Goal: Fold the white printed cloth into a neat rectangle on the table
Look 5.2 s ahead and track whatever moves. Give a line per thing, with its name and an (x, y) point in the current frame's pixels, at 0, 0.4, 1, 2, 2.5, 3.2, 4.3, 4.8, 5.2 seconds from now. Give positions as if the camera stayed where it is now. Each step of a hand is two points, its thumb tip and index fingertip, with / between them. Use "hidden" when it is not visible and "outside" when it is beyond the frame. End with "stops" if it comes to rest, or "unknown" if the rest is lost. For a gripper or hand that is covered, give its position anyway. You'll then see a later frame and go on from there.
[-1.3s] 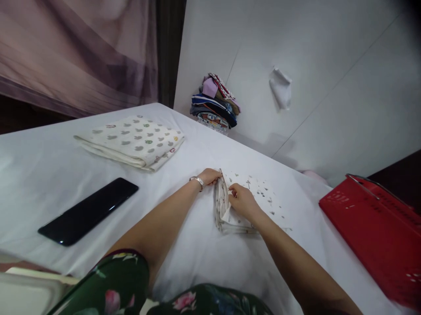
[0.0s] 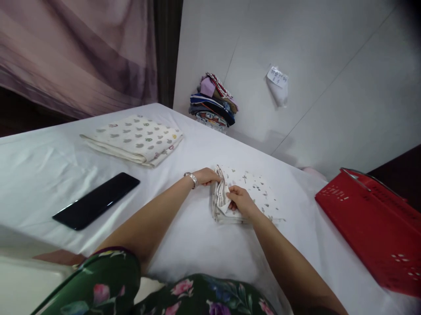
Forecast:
left hand: (223, 180)/(214, 182) (224, 194)/(216, 193) (222, 193)/(210, 191) (221, 189)/(211, 192) (221, 191)/(211, 192) (225, 184)/(213, 193) (223, 185)/(213, 195) (221, 193)/(214, 196) (219, 193)/(214, 198)
right hand: (226, 194)/(227, 194) (225, 194)/(226, 193) (227, 196)/(227, 196) (220, 196)/(222, 198) (230, 193)/(228, 190) (219, 198)/(218, 193) (222, 202)/(220, 187) (239, 200)/(238, 188) (262, 200)/(263, 192)

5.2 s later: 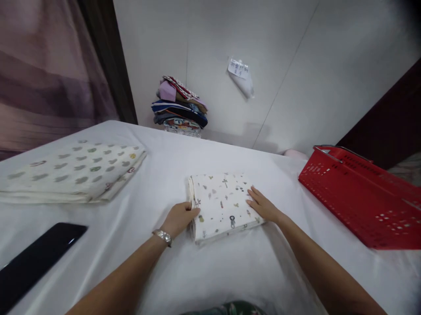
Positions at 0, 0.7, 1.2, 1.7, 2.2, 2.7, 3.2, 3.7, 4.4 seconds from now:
white cloth with small mixed prints: (225, 203) (224, 203) (226, 202) (229, 202) (236, 202) (237, 201) (238, 205) (235, 211) (239, 205)
left hand: (198, 210)/(192, 217) (198, 211)/(188, 214) (198, 208)/(191, 207) (203, 201)/(190, 188) (214, 224)/(211, 204) (214, 234)/(232, 217) (209, 225)/(223, 216) (203, 252)/(210, 231) (212, 204)/(211, 205)
right hand: (247, 201)/(248, 191) (231, 183)/(232, 176) (239, 187)/(240, 177) (259, 198)/(259, 195) (264, 201)/(261, 195) (269, 197)/(262, 189) (271, 215)/(264, 201) (263, 199)/(259, 189) (257, 190)/(259, 190)

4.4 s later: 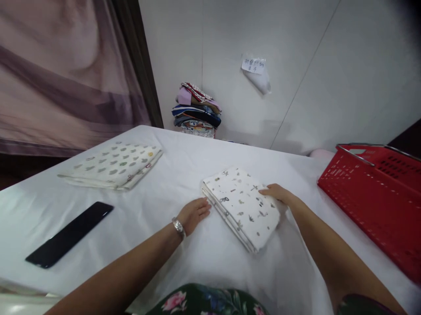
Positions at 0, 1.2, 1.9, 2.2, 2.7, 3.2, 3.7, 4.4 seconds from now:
white cloth with small mixed prints: (241, 205) (246, 205) (243, 207) (242, 209) (243, 208) (246, 206) (251, 209) (240, 208)
left hand: (207, 201)/(207, 201) (227, 192)/(221, 191) (227, 194)/(224, 184) (227, 194)/(224, 184) (227, 188)/(221, 177) (220, 198)/(216, 196) (232, 194)/(230, 198) (216, 191)/(217, 193)
right hand: (260, 191)/(264, 192) (262, 188)/(263, 189) (238, 182)/(239, 171) (236, 182)/(237, 173) (237, 179)/(237, 171) (271, 199)/(270, 198) (273, 204)/(270, 203) (265, 213)/(266, 208)

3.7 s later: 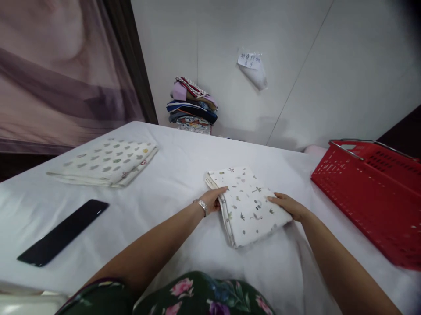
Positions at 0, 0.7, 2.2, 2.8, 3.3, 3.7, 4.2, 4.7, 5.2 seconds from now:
white cloth with small mixed prints: (247, 203) (236, 202) (228, 205) (228, 204) (229, 203) (229, 203) (230, 202) (230, 201) (182, 175)
left hand: (229, 189)/(227, 194) (213, 186)/(214, 189) unknown
right hand: (269, 198)/(266, 197) (261, 207)/(262, 203) (205, 178)/(209, 177) (208, 179)/(209, 177) (205, 182)/(211, 176) (214, 176)/(215, 176) (201, 187)/(208, 178) (212, 247)/(214, 215) (201, 219)/(204, 192)

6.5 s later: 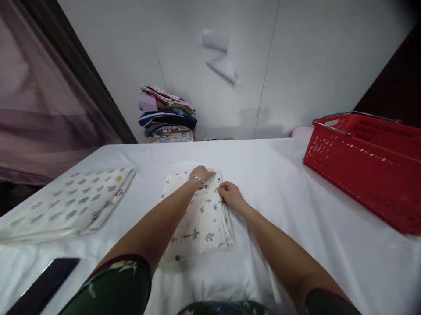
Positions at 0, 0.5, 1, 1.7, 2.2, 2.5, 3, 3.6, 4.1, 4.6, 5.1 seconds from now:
left hand: (215, 173)/(207, 176) (208, 172)/(207, 176) (209, 172)/(209, 171) (209, 172)/(209, 170) (211, 172)/(214, 167) (210, 171)/(212, 168) (213, 165)/(213, 163) (213, 172)/(216, 167) (216, 170)/(219, 168) (214, 171)/(216, 170) (216, 172)/(217, 171)

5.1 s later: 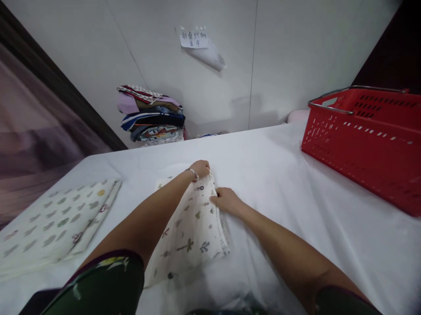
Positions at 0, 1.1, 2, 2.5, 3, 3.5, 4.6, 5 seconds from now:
white cloth with small mixed prints: (187, 225) (187, 216) (185, 219) (188, 217) (188, 216) (193, 215) (191, 217) (188, 218)
left hand: (207, 172)/(209, 171) (216, 211)/(212, 192) (220, 235)/(217, 207) (220, 235)/(216, 208) (219, 231)/(216, 214) (220, 213)/(218, 217) (164, 199)/(165, 205) (163, 198)/(165, 200)
right hand: (212, 198)/(215, 200) (213, 200)/(221, 205) (222, 224)/(224, 216) (195, 191)/(202, 176) (207, 171)/(210, 172) (213, 164)/(214, 166) (212, 172)/(220, 169) (214, 194)/(220, 193)

